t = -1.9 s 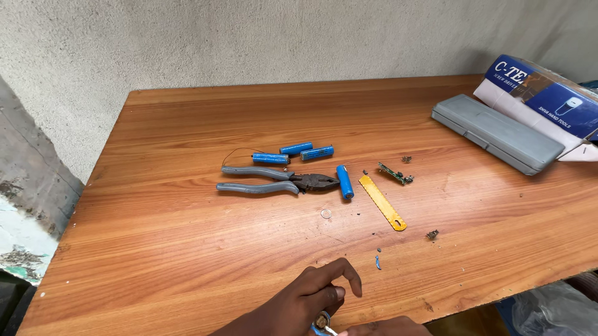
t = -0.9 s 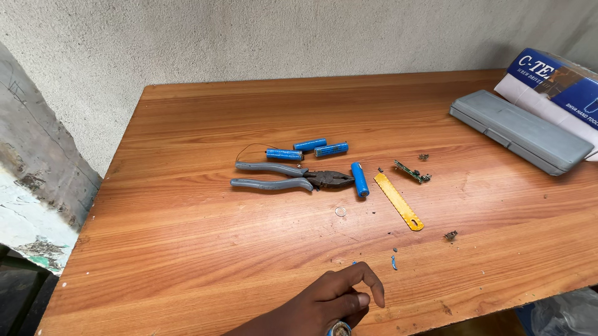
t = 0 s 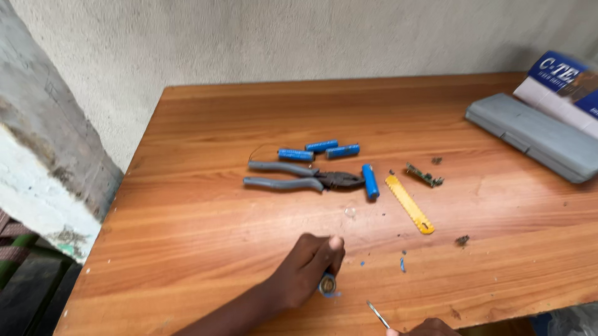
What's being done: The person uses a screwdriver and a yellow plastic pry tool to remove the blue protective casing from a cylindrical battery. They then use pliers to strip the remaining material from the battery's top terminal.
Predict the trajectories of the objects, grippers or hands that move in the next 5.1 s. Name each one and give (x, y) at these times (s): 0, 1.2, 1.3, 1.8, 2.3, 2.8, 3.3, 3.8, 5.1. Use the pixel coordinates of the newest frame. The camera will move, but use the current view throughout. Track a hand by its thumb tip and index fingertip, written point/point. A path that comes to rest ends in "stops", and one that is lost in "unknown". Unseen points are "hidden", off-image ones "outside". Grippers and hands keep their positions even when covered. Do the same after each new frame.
blue cylindrical battery: (328, 283) (336, 286) (337, 286) (333, 268) (322, 253) (320, 246) (323, 245) (330, 253) (331, 259)
green-handled screwdriver: (385, 323) (364, 324) (367, 324) (376, 316) (386, 271) (368, 295) (365, 297) (390, 286) (364, 307)
left hand: (337, 236)/(326, 271) (349, 242)/(332, 271) (350, 243)/(332, 271) (338, 226)/(326, 259) (323, 218)/(322, 246) (316, 212)/(319, 240) (316, 216)/(321, 240) (333, 217)/(326, 248) (335, 225)/(326, 252)
right hand: (387, 315)/(384, 302) (368, 310)/(367, 300) (372, 318)/(370, 307) (365, 318)/(366, 309) (367, 262)/(376, 281) (349, 287)/(355, 290) (347, 290)/(357, 292) (374, 278)/(382, 288) (361, 322)/(371, 311)

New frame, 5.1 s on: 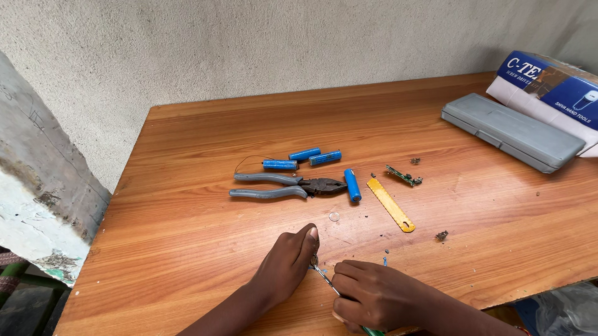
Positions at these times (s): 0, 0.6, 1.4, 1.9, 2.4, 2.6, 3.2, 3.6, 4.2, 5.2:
blue cylindrical battery: (313, 259) (312, 258) (316, 256) (311, 259) (314, 264) (315, 265) (320, 273) (315, 268) (323, 278) (319, 266)
green-handled screwdriver: (346, 303) (339, 300) (336, 285) (353, 307) (351, 308) (355, 308) (356, 312) (346, 312) (355, 312) (343, 301)
left hand: (315, 226)/(309, 253) (310, 224)/(308, 251) (310, 220)/(316, 251) (309, 220)/(310, 258) (314, 225)/(311, 261) (314, 225)/(308, 260) (320, 235)/(316, 266) (312, 233)/(312, 265) (327, 244)/(321, 275) (313, 229)/(318, 267)
right hand: (344, 318)/(352, 306) (341, 311)/(351, 305) (333, 287)/(341, 280) (345, 322)/(363, 312) (353, 324)/(368, 314) (358, 330)/(365, 312) (349, 329)/(369, 320) outside/(356, 323) (364, 332)/(374, 316) (339, 301)/(348, 292)

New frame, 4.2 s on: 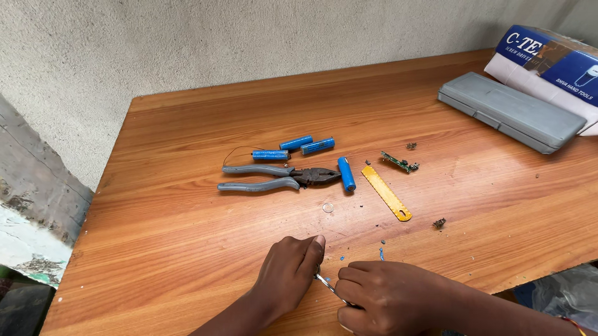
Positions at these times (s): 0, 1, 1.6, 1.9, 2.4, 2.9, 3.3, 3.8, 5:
blue cylindrical battery: (317, 271) (312, 258) (306, 264) (312, 277) (310, 275) (311, 271) (309, 270) (312, 271) (312, 253)
green-handled screwdriver: (350, 305) (337, 294) (346, 301) (357, 303) (350, 306) (354, 277) (351, 281) (348, 284) (336, 267)
left hand: (320, 236)/(314, 267) (305, 221)/(311, 259) (304, 221)/(309, 263) (312, 231)/(308, 268) (311, 230)/(305, 268) (298, 222)/(302, 265) (299, 218)/(304, 265) (299, 220)/(306, 260) (299, 224)/(301, 255)
right hand: (360, 325)/(370, 310) (334, 293)/(343, 285) (340, 314)/(360, 306) (346, 318)/(352, 305) (346, 319)/(347, 310) (321, 276)/(321, 263) (320, 278)/(322, 269) (322, 283)/(323, 273) (323, 258)/(320, 248)

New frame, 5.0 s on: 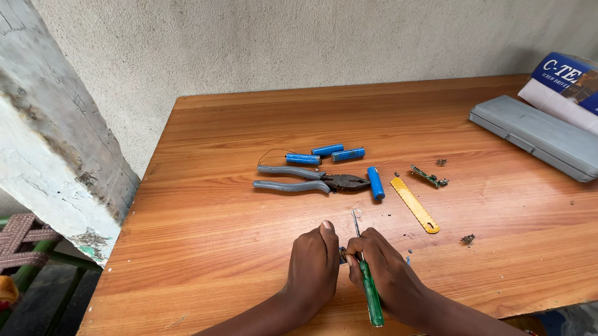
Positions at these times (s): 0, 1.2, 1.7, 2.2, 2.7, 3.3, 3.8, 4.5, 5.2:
blue cylindrical battery: (342, 255) (313, 226) (344, 235) (346, 237) (345, 235) (344, 238) (347, 240) (342, 236) (345, 219)
green-handled screwdriver: (365, 271) (415, 205) (387, 199) (387, 200) (400, 181) (427, 170) (381, 209) (383, 225) (383, 214)
left hand: (332, 226)/(332, 256) (312, 200)/(314, 200) (360, 250)/(356, 248) (360, 256)/(361, 246) (360, 254)/(363, 244) (359, 257)/(361, 248) (359, 258)/(361, 247) (358, 250)/(361, 233) (344, 220)/(347, 212)
right hand: (352, 262)/(351, 251) (405, 178)/(393, 183) (388, 170)/(391, 201) (386, 167)/(394, 201) (402, 152)/(402, 186) (445, 133)/(452, 173) (373, 175)/(388, 201) (349, 234)/(349, 223) (360, 211)/(359, 202)

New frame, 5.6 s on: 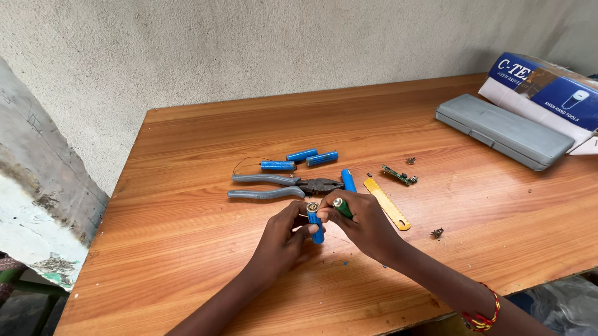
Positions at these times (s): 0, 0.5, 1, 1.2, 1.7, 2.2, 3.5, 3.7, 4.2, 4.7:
blue cylindrical battery: (315, 224) (313, 224) (310, 222) (309, 221) (308, 214) (308, 211) (314, 222) (309, 223) (284, 248) (303, 235)
green-handled screwdriver: (353, 217) (351, 222) (348, 222) (346, 223) (344, 225) (343, 225) (351, 214) (348, 217) (313, 290) (350, 222)
piece of blue battery casing: hidden hidden hidden hidden hidden hidden hidden hidden (280, 280) (313, 215)
left hand: (316, 226)/(315, 220) (319, 227)/(313, 218) (313, 222)/(308, 217) (312, 222)/(306, 219) (310, 224)/(302, 215) (306, 222)/(300, 211) (317, 219)/(322, 215) (315, 215)/(325, 215) (270, 196)/(264, 194) (305, 217)/(319, 220)
right hand: (318, 214)/(323, 213) (315, 219)/(321, 216) (313, 218)/(321, 219) (311, 220)/(318, 220) (310, 222)/(319, 219) (309, 223)/(321, 227) (327, 215)/(330, 206) (324, 220)/(327, 209) (297, 296)/(290, 282) (321, 218)/(321, 219)

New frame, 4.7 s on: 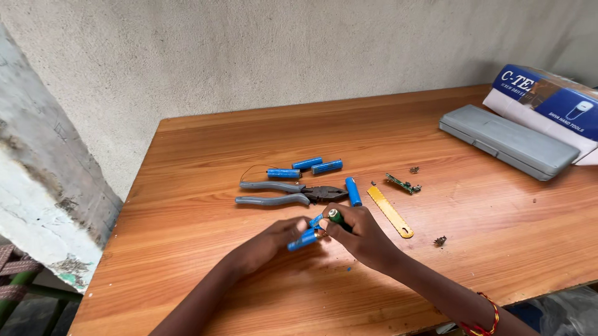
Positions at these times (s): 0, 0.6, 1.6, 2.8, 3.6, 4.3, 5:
blue cylindrical battery: (306, 241) (319, 238) (336, 252) (322, 252) stops
green-handled screwdriver: (351, 229) (354, 230) (365, 215) (359, 271) (371, 278) (371, 277) (377, 275)
piece of blue battery casing: (316, 222) (321, 226) (328, 211) stops
left hand: (308, 223)/(322, 227) (314, 252)/(311, 236) (329, 265)/(336, 242) (317, 258)/(324, 243) (313, 255)/(327, 241) (313, 256)/(326, 240) (307, 256)/(327, 239)
right hand: (323, 224)/(323, 226) (329, 215)/(330, 230) (347, 186)/(339, 192) (371, 277)/(369, 264) (374, 291)/(362, 265) (369, 285)/(355, 258) (378, 284)/(363, 261)

